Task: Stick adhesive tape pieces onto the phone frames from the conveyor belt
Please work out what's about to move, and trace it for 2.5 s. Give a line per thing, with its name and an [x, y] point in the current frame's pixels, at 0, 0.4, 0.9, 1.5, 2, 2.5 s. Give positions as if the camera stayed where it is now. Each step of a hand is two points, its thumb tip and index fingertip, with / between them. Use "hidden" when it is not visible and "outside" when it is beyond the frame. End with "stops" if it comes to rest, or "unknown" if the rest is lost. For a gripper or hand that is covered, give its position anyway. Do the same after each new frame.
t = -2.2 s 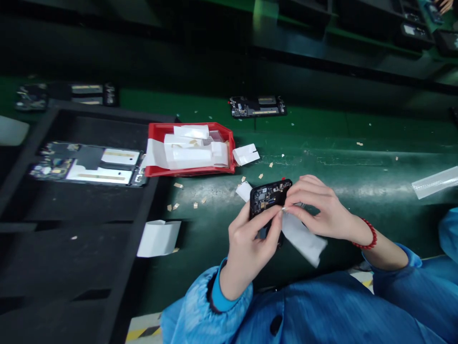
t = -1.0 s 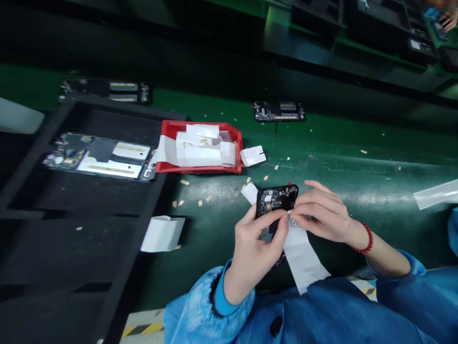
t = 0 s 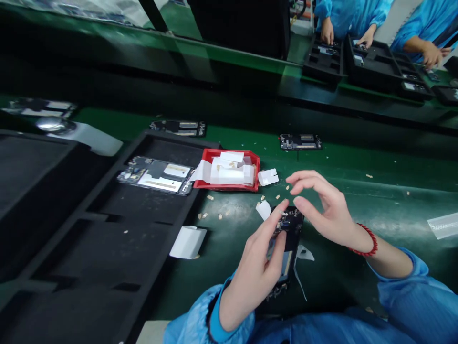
black phone frame: [282, 250] [282, 255] [271, 251] [273, 220] [270, 231] [267, 233]
small adhesive tape piece: [300, 218] [293, 213] [283, 206] [265, 231] [268, 239] [268, 239]
left hand: [282, 233]/[288, 203] [281, 236]/[291, 216] [274, 222]/[266, 196] [252, 226]/[282, 202] [274, 243]/[276, 192] [264, 235]/[268, 189]
right hand: [290, 203]/[288, 203] [288, 207]/[289, 208] [282, 214]/[289, 223] [267, 231]/[275, 238] [270, 240]/[279, 249] [266, 243]/[276, 250]

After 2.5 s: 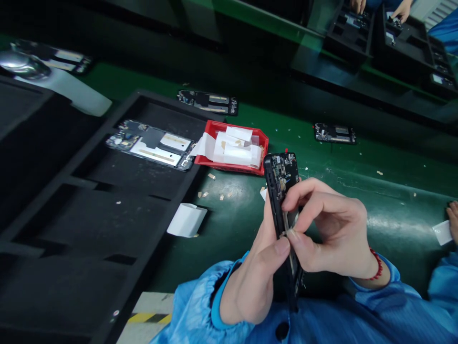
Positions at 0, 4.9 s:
black phone frame: [286, 226] [278, 212]
black phone frame: [335, 134] [375, 145]
small adhesive tape piece: [286, 232] [280, 217]
left hand: [282, 228]/[287, 175] [270, 206]/[262, 171]
right hand: [283, 236]/[298, 246] [366, 149]/[368, 141]

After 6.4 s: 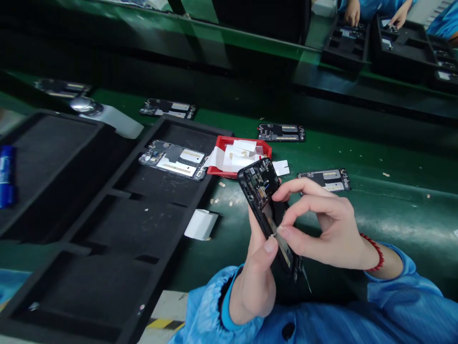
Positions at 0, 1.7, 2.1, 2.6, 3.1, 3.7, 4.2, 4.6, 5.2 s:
black phone frame: [270, 218] [275, 221] [272, 201] [283, 206] [372, 140] [389, 140] [389, 140] hidden hidden
black phone frame: [281, 133] [281, 133] [281, 133] [281, 133] [281, 133] [299, 130] hidden hidden hidden
small adhesive tape piece: [274, 234] [264, 238] hidden hidden hidden hidden hidden hidden hidden
left hand: [271, 225]/[266, 181] [257, 247]/[269, 205] [283, 237]/[272, 188] [264, 191]/[265, 186] [258, 185]/[260, 171] [270, 184]/[267, 168] [265, 200]/[271, 194] [262, 201]/[274, 196] [246, 202]/[257, 199]
right hand: [277, 231]/[286, 233] [286, 236]/[269, 238] [277, 234]/[280, 236] [275, 227]/[285, 171] [376, 132]/[377, 126] [300, 161]/[303, 136] [272, 187]/[271, 190] [272, 189]/[267, 187] [267, 199]/[268, 206]

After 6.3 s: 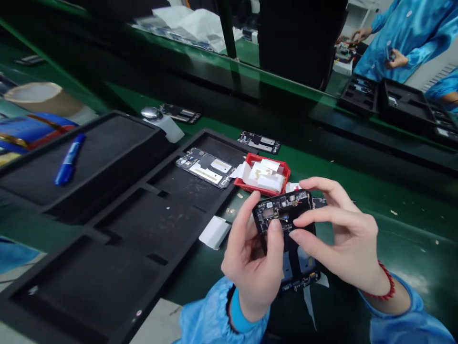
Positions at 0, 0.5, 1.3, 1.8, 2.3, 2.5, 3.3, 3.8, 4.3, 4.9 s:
black phone frame: [288, 239] [292, 236] [297, 230] [295, 227] [302, 233] [291, 220] [389, 184] stops
black phone frame: [259, 142] [259, 142] [259, 142] [259, 142] [259, 142] [259, 142] [284, 152] [285, 194] [290, 200] [292, 202]
left hand: [276, 219]/[259, 191] [281, 224]/[259, 200] [285, 220]/[264, 197] [283, 216]/[263, 195] [285, 209]/[271, 189] [278, 200]/[263, 182] [264, 198]/[266, 189] [277, 202]/[268, 181] [279, 218]/[284, 212] [280, 220]/[290, 213]
right hand: [290, 232]/[296, 233] [292, 223]/[293, 232] [293, 220]/[294, 231] [301, 226]/[292, 222] [294, 211]/[308, 205] [292, 217]/[305, 189] [292, 150]/[293, 144] [291, 219]/[300, 187] [283, 204]/[281, 205] [284, 206]/[284, 212]

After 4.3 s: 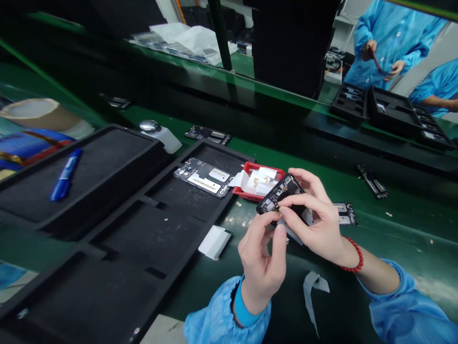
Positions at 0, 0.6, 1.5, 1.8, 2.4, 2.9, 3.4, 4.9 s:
black phone frame: [339, 214] [339, 214] [339, 214] [339, 214] [339, 214] [339, 214] [339, 214] [330, 207]
black phone frame: [288, 206] [290, 209] [262, 245] [269, 241] [273, 238] [273, 232] [276, 230] [378, 179]
left hand: [278, 224]/[283, 218] [280, 226]/[288, 219] [243, 218]/[232, 202] [255, 218]/[245, 200] [263, 226]/[240, 210] [263, 225]/[239, 210] [268, 220]/[247, 206] [309, 221]/[301, 206]
right hand: [282, 211]/[279, 211] [283, 213]/[283, 218] [262, 175]/[262, 181] [271, 173]/[271, 173] [276, 225]/[280, 228] [275, 223]/[276, 231] [277, 223]/[278, 229] [327, 227]/[329, 192]

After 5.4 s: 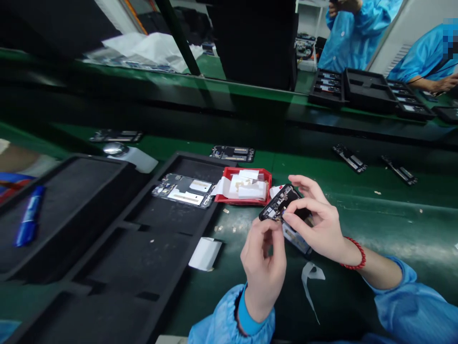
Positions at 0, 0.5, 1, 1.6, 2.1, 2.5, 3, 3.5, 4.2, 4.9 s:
black phone frame: [288, 220] [284, 216] [268, 229] [261, 240] [268, 239] stops
left hand: [276, 227]/[274, 222] [272, 231]/[279, 226] [245, 230]/[248, 226] [240, 227]/[224, 211] [251, 234]/[230, 218] [249, 235]/[224, 219] [255, 232]/[224, 217] [255, 228]/[229, 213] [250, 225]/[229, 212] [253, 215]/[236, 200]
right hand: [282, 215]/[283, 218] [278, 218]/[279, 219] [268, 179]/[270, 186] [258, 180]/[256, 182] [261, 227]/[262, 233] [259, 224]/[258, 233] [259, 224]/[259, 233] [265, 224]/[259, 231] [261, 220]/[264, 213] [267, 222]/[272, 197]

